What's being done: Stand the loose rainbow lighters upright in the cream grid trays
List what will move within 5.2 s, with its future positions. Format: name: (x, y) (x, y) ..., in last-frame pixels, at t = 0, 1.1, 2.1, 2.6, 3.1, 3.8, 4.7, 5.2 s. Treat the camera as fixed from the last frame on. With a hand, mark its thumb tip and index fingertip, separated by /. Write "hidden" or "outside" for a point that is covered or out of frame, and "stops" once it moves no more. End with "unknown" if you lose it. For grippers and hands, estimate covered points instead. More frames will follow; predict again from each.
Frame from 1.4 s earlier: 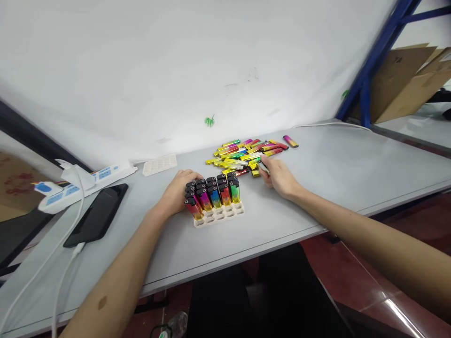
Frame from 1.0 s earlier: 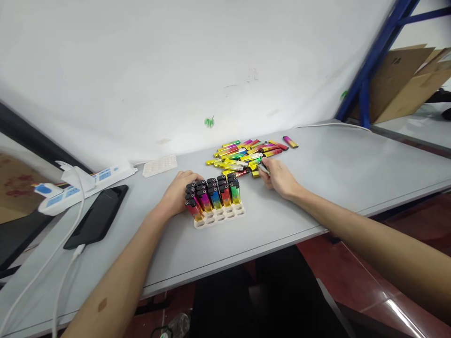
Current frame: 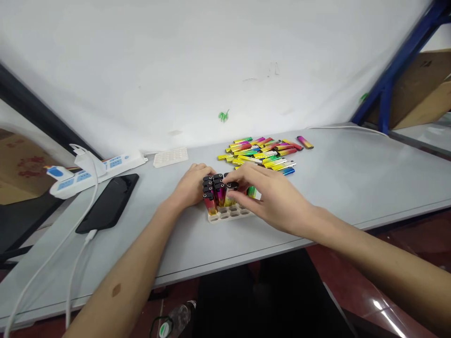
white and yellow lighter: (231, 192) (223, 201) (217, 202) (219, 203) (220, 207) (222, 199) stops
blue and yellow lighter: (287, 172) (287, 172) (287, 172) (287, 172) (287, 172) hidden (278, 174) (273, 175)
right hand: (231, 194)/(225, 188) (209, 205)/(227, 190) (211, 201)/(209, 196) (209, 196)/(208, 190) (200, 201)/(218, 190) (226, 150)/(243, 158) (287, 166)/(291, 171) (287, 181)/(287, 176)

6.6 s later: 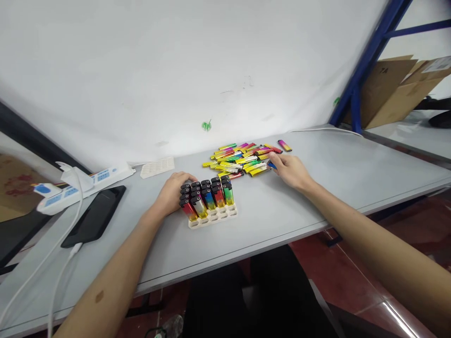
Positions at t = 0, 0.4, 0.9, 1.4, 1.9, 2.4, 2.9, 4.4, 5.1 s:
blue and yellow lighter: (272, 165) (274, 168) (275, 168) (273, 165) (233, 192) (212, 206) stops
white and yellow lighter: (259, 170) (259, 170) (259, 170) (259, 170) (259, 170) (259, 170) hidden (276, 162) (281, 164)
right hand: (269, 153)/(270, 169) (273, 159)/(276, 175) (272, 158)/(278, 175) (269, 156)/(266, 170) (232, 191)/(234, 181) (209, 208)/(212, 199) (244, 157)/(249, 166) (277, 147)/(279, 154) (274, 151)/(288, 164)

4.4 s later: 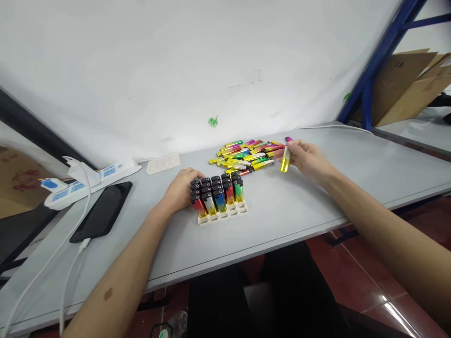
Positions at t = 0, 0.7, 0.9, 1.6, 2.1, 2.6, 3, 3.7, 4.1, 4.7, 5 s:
white and yellow lighter: (285, 159) (290, 161) (291, 159) (282, 169) (235, 197) (231, 198) stops
white and yellow lighter: (263, 164) (263, 164) (263, 164) (263, 164) (263, 164) (266, 164) (268, 164) (288, 155) (286, 162) stops
right hand: (288, 143)/(289, 150) (284, 148)/(299, 160) (286, 144)/(299, 160) (276, 158)/(276, 173) (235, 198)/(233, 192) (244, 165)/(246, 169) (273, 170)/(272, 164) (279, 150)/(280, 155) (279, 147)/(279, 158) (282, 145)/(287, 162) (282, 146)/(294, 164)

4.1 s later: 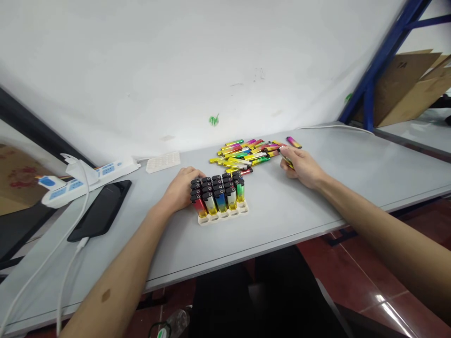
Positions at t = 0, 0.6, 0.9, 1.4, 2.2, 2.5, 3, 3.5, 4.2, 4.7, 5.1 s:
white and yellow lighter: (288, 161) (286, 160) (287, 161) (287, 161) (257, 187) (244, 196) stops
white and yellow lighter: hidden hidden hidden hidden hidden hidden (241, 166) (246, 168) (269, 158) (267, 159) (264, 161)
right hand: (281, 147)/(280, 157) (284, 144)/(288, 162) (284, 145)/(295, 164) (284, 146)/(294, 165) (256, 181)/(261, 179) (241, 201)/(248, 192) (247, 168)/(251, 164) (245, 171)/(248, 169) (268, 145)/(271, 162) (265, 146)/(270, 165) (261, 149)/(259, 167)

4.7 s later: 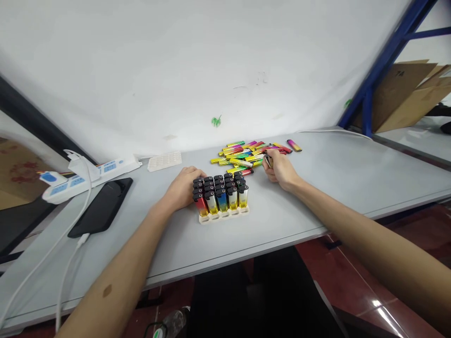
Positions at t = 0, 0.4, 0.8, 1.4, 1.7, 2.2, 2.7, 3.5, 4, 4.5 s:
white and yellow lighter: (268, 161) (265, 162) (256, 159) (202, 212) (199, 213) (199, 213) (201, 210) stops
right hand: (266, 148)/(271, 166) (262, 151)/(259, 168) (255, 158)/(259, 156) (198, 217)/(202, 208) (192, 216)/(199, 210) (199, 214)/(198, 209) (249, 165)/(251, 163) unknown

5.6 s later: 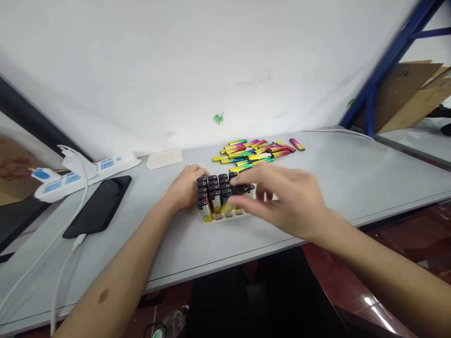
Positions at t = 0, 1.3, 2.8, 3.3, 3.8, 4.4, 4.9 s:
white and yellow lighter: (232, 200) (216, 207) stops
red and yellow lighter: hidden hidden (273, 150) (276, 160) (276, 159) (274, 158) (270, 173)
right hand: (231, 197)/(235, 186) (236, 163)/(238, 168) (266, 148)/(273, 160) (273, 143)/(277, 168) (273, 144)/(279, 165) (273, 143)/(269, 167) (274, 156)/(272, 157)

